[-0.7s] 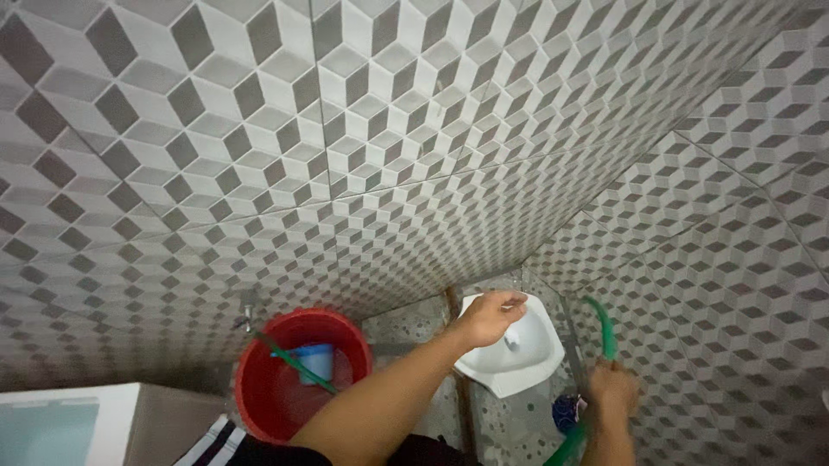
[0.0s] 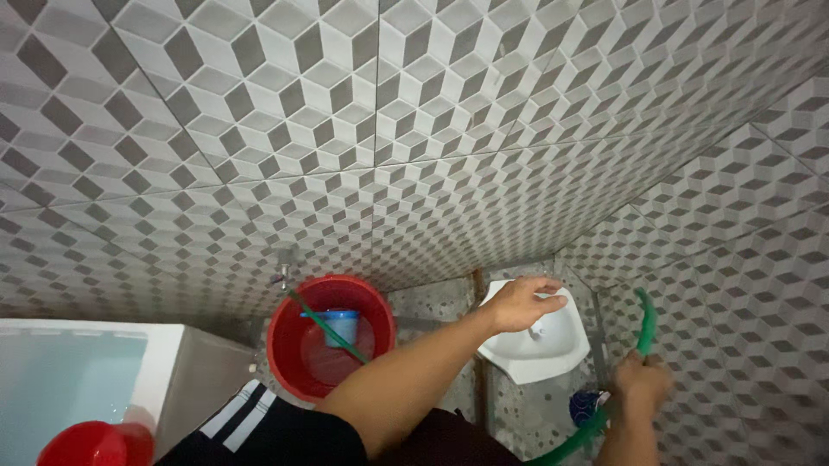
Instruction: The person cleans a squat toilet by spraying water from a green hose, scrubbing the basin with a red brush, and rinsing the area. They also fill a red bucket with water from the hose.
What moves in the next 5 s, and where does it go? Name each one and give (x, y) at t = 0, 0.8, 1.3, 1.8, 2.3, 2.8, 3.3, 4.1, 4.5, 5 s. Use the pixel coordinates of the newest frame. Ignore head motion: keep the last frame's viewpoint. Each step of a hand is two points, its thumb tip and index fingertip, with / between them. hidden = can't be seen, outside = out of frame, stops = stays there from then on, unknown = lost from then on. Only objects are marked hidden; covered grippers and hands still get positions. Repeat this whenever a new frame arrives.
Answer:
green hose: (589, 428) (594, 429) (593, 428) (593, 427) (590, 428) (589, 429) (582, 430) (565, 432) (568, 429) (550, 421)
left hand: (564, 302)/(556, 285) (555, 296)/(551, 283) (560, 298)/(558, 285) (559, 298)/(557, 285) (560, 300)/(555, 286) (559, 300)/(557, 288) (557, 303)/(555, 290) (517, 362)/(515, 356) (561, 322)/(545, 330) (568, 409)/(562, 379)
right hand: (633, 352)/(641, 361) (641, 356)/(643, 366) (640, 355)/(636, 363) (638, 355)/(637, 364) (634, 351)/(636, 360) (629, 354)/(632, 361) (627, 354)/(628, 362) (620, 359)/(620, 370) (618, 348)/(612, 355) (628, 341)/(621, 343)

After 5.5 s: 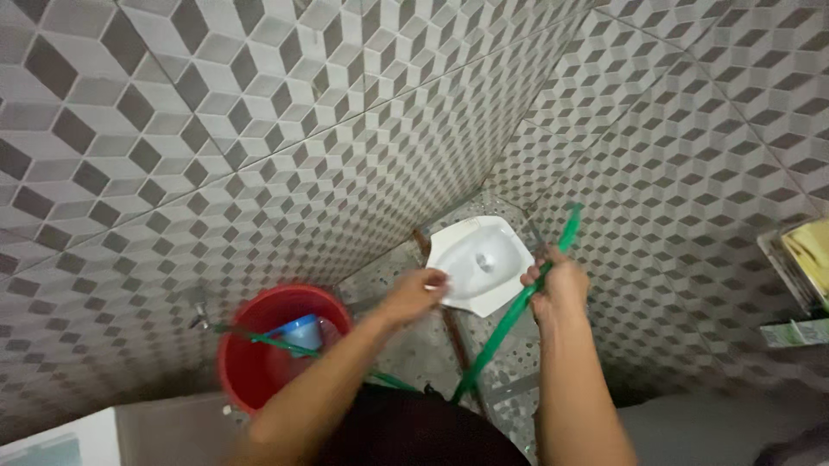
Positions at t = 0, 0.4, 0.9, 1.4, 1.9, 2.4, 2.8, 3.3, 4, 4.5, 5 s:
green hose: (492, 344) (448, 316) (398, 294) (357, 307) (320, 317) (298, 300) (264, 274) (266, 334) (257, 320) (254, 319) (261, 315)
left hand: (450, 290)/(446, 278) (436, 367)/(434, 355) (361, 320)/(363, 309) (316, 361)/(311, 354) (218, 332)/(202, 328) (218, 342)/(213, 333) (261, 270)/(262, 259) (270, 343)/(277, 331) (223, 339)/(218, 337) (214, 343)/(216, 343) (224, 333)/(216, 322)
right hand: (549, 246)/(545, 253) (538, 207)/(536, 214) (515, 231)/(500, 235) (405, 261)/(406, 265) (338, 290)/(343, 290) (286, 309)/(288, 304) (259, 314)/(261, 293) (269, 334)/(280, 303) (275, 330)/(273, 315) (284, 289)/(293, 268) (358, 292)/(364, 281)

